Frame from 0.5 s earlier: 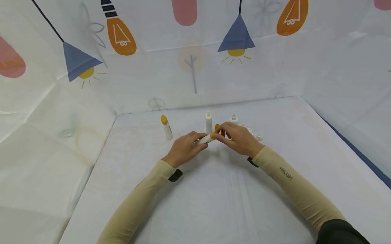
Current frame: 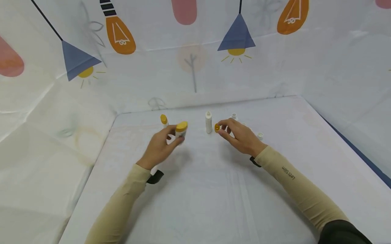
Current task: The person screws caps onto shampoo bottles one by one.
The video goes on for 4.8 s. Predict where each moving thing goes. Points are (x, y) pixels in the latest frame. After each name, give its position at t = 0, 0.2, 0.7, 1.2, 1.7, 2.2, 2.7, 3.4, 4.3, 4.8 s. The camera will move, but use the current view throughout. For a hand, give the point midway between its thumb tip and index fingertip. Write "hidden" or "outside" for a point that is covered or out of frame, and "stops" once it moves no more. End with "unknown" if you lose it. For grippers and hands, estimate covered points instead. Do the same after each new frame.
white shampoo bottle with yellow cap: (181, 132) (158, 124) (147, 132) (152, 134) stops
left hand: (182, 133) (159, 125) (146, 131) (151, 133) (142, 115) (180, 112) (204, 116) (208, 116) (210, 121) (205, 120)
right hand: (219, 130) (220, 128) (219, 126) (221, 124) (221, 123) (219, 118) (218, 119) (218, 126) (216, 131) (214, 130)

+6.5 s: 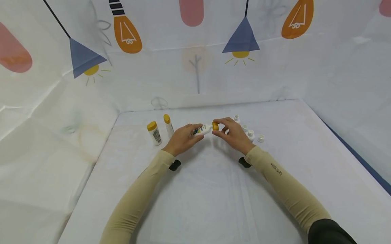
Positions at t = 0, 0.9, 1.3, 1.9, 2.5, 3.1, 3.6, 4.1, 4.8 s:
slim white shampoo bottle: (202, 130) (208, 132) stops
yellow bottle cap: (216, 126) (219, 127) (219, 129) (223, 130) (220, 128) (221, 129) (223, 132) (220, 127) (220, 129)
left hand: (203, 131) (210, 132) (211, 134) stops
right hand: (214, 127) (219, 129) (218, 131) (223, 126) (223, 128) (222, 130) (226, 132) (222, 127) (222, 130)

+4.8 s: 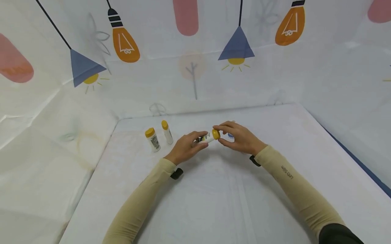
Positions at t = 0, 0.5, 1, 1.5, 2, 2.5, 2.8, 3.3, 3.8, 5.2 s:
slim white shampoo bottle: (205, 138) (208, 139) (207, 137) (208, 137) (207, 138) (207, 138) (208, 138) (208, 137) (205, 134) (201, 131)
yellow bottle cap: (216, 134) (218, 134) (217, 133) (218, 133) (218, 133) (217, 133) (218, 133) (218, 133) (215, 131) (210, 128)
left hand: (208, 140) (210, 140) (210, 139) (210, 139) (210, 140) (211, 141) (212, 141) (211, 140) (208, 137) (205, 132)

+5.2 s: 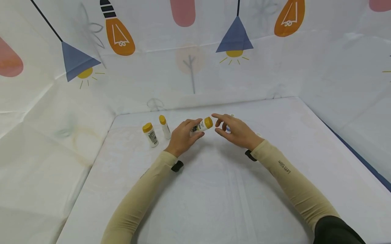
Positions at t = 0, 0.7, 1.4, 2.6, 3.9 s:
slim white shampoo bottle: (200, 126) (184, 118) (185, 121) stops
yellow bottle cap: (208, 123) (184, 108) (183, 111) stops
left hand: (203, 127) (186, 113) (185, 116) (223, 124) (248, 137)
right hand: (214, 124) (219, 123) (222, 122) (248, 109) (259, 136)

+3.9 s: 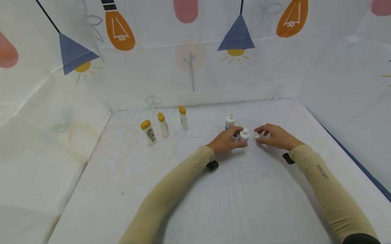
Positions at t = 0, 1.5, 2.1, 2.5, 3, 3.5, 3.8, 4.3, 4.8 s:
round white bottle: (244, 136) (222, 128) (215, 124) (217, 127) (218, 129) (217, 130) (219, 132) (219, 132) (215, 130)
white bottle cap: (256, 136) (255, 124) (248, 121) (242, 124) (233, 123) (230, 126) (230, 127) (232, 127) (227, 127)
left hand: (247, 137) (226, 126) (220, 123) (224, 127) (224, 129) (224, 130) (225, 131) (225, 131) (221, 130)
right hand: (258, 136) (255, 125) (249, 123) (243, 126) (235, 125) (232, 127) (233, 129) (236, 123) (232, 129)

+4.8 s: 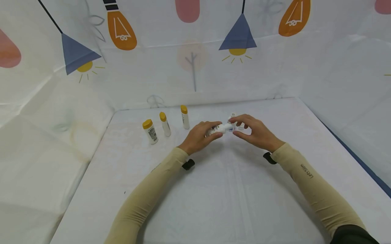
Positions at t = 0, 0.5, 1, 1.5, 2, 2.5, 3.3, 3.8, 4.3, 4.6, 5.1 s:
round white bottle: (217, 129) (218, 131) (220, 133) (218, 133) (218, 132) (218, 133) (219, 132) (220, 132) (220, 134) (219, 133) (213, 122)
white bottle cap: (229, 126) (230, 127) (231, 131) (231, 129) (230, 128) (231, 129) (231, 128) (231, 128) (231, 130) (230, 129) (220, 116)
left hand: (223, 130) (224, 131) (227, 133) (225, 133) (225, 133) (226, 133) (226, 132) (226, 132) (227, 134) (225, 134) (218, 120)

